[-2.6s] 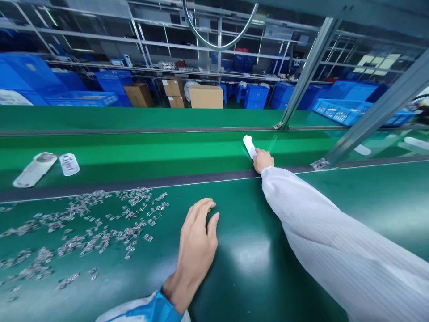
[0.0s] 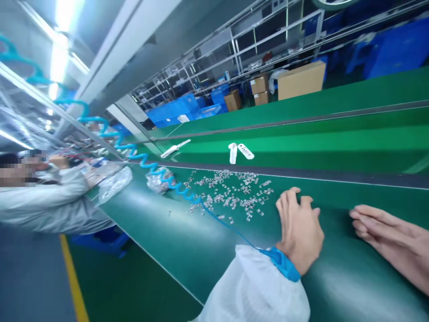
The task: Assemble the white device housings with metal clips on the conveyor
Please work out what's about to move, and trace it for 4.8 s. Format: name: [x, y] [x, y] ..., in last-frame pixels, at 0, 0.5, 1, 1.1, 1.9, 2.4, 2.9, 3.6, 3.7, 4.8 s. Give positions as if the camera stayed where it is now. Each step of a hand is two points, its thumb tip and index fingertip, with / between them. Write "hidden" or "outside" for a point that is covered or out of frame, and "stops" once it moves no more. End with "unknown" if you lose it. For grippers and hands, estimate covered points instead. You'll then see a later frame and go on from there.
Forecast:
white device housing: [233, 153] [235, 154] [258, 142] [276, 138] outside outside outside outside outside outside
left hand: [320, 213]/[319, 204] [259, 167]/[252, 162] [256, 138]/[254, 139] [266, 147]/[263, 145] [394, 241]/[394, 223] unknown

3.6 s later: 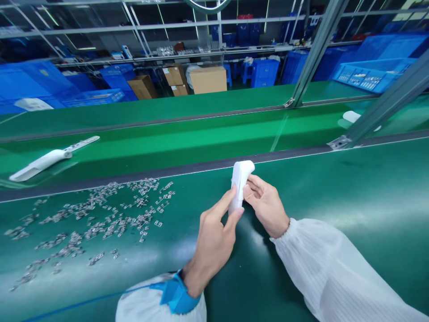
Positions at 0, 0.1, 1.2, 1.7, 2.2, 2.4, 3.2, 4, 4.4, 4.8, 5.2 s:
white device housing: [239, 184] [238, 192] [232, 196] [220, 201] [249, 189] [253, 181] [320, 132] stops
white device housing: [40, 165] [40, 165] [40, 165] [40, 165] [40, 165] [40, 165] [40, 165] [68, 166] [128, 149] [124, 157] hidden
left hand: [242, 207]/[237, 185] [236, 198]/[239, 185] [238, 207]/[237, 195] [238, 197]/[237, 224] [257, 219]/[254, 218] [242, 209]/[240, 210] [219, 209]/[221, 196] [148, 165]/[143, 162] [132, 151]/[125, 151] [181, 172]/[179, 170] [215, 191]/[211, 173]
right hand: [243, 184]/[237, 174] [242, 185]/[241, 177] [257, 174]/[241, 174] [243, 185]/[229, 188] [239, 187]/[243, 181] [241, 190]/[244, 189] [253, 171]/[258, 159] unknown

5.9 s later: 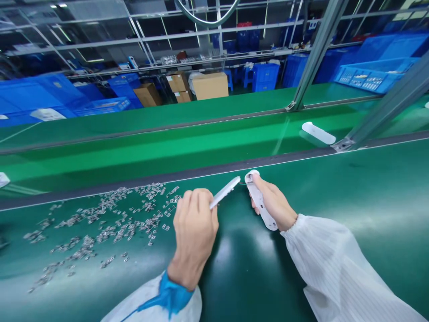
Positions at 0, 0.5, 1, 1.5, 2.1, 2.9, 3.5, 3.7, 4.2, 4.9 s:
white device housing: [261, 199] [249, 214] [248, 205] [255, 201] [253, 203] [247, 201] [238, 196] [240, 194] [244, 190] [238, 198]
small metal clip: hidden [173, 197] [200, 193] hidden hidden hidden hidden hidden hidden hidden
left hand: [217, 203]/[217, 201] [174, 193]/[179, 193] [200, 193]/[201, 196] [252, 222]/[259, 229] [241, 213]/[240, 203] [240, 210]/[242, 195] [235, 210]/[232, 186] [233, 209]/[230, 185] [239, 211]/[236, 188] [242, 207]/[234, 190]
right hand: [252, 175]/[250, 194] [247, 182]/[248, 200] [253, 174]/[245, 188] [254, 175]/[250, 194] [252, 176]/[246, 194] [252, 176]/[242, 194] [246, 187]/[235, 178] [245, 187]/[235, 177] [243, 189]/[237, 178] [257, 176]/[239, 178]

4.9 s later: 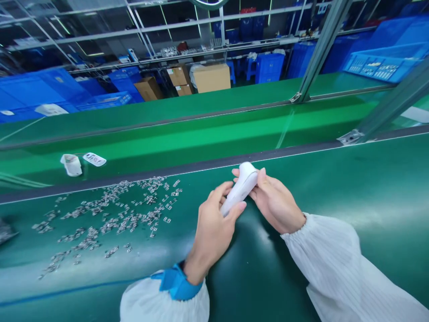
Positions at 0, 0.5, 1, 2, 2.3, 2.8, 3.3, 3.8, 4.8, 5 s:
white device housing: [240, 189] [225, 194] [225, 200] [282, 114] [356, 112] stops
white device housing: [72, 165] [72, 165] [72, 165] [72, 165] [72, 165] [72, 165] [132, 173] [232, 187] hidden [246, 183]
left hand: [244, 200]/[236, 183] [244, 204]/[242, 194] [237, 191]/[240, 220] [231, 196]/[229, 187] [226, 202]/[227, 190] [171, 180]/[172, 178] unknown
right hand: [260, 168]/[241, 171] [264, 167]/[243, 170] [249, 180]/[233, 181] [273, 130]/[277, 126] [281, 149]/[286, 137] [247, 193]/[246, 186] [248, 189]/[246, 186] [267, 163]/[247, 166] [253, 179]/[241, 171] [253, 179]/[241, 171]

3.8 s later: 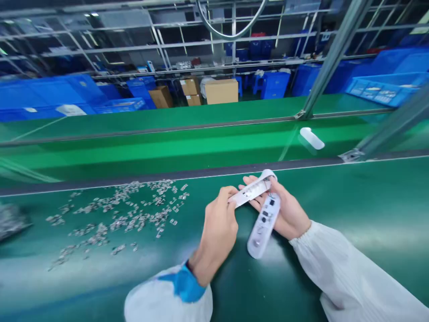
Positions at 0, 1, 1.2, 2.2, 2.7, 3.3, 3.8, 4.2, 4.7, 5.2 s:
white device housing: [253, 190] [266, 188] [261, 189] [263, 191] [261, 195] [255, 195] [254, 202] [276, 202] [271, 165] [287, 137]
left hand: [237, 200]/[239, 192] [250, 210]/[250, 191] [251, 212]/[250, 188] [250, 201]/[254, 186] [253, 212]/[250, 217] [248, 209]/[247, 200] [252, 204]/[257, 221] [285, 244]/[281, 227] [254, 210]/[248, 205] [234, 201]/[231, 194]
right hand: [273, 174]/[254, 176] [259, 188]/[248, 180] [259, 188]/[248, 180] [261, 184]/[256, 180] [276, 179]/[254, 182] [273, 180]/[255, 179] [258, 188]/[248, 190] [261, 187]/[272, 187] [263, 177]/[262, 173] [285, 148]/[292, 139]

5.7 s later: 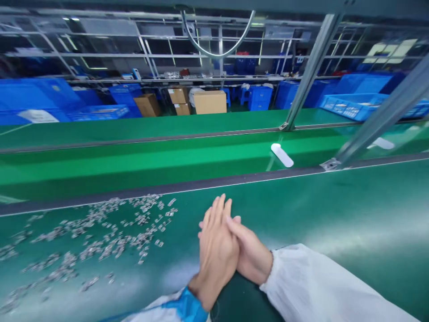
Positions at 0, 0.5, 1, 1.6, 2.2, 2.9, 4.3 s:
left hand: [234, 216]/[230, 198] [235, 223]/[235, 203] [233, 224]/[233, 204] stops

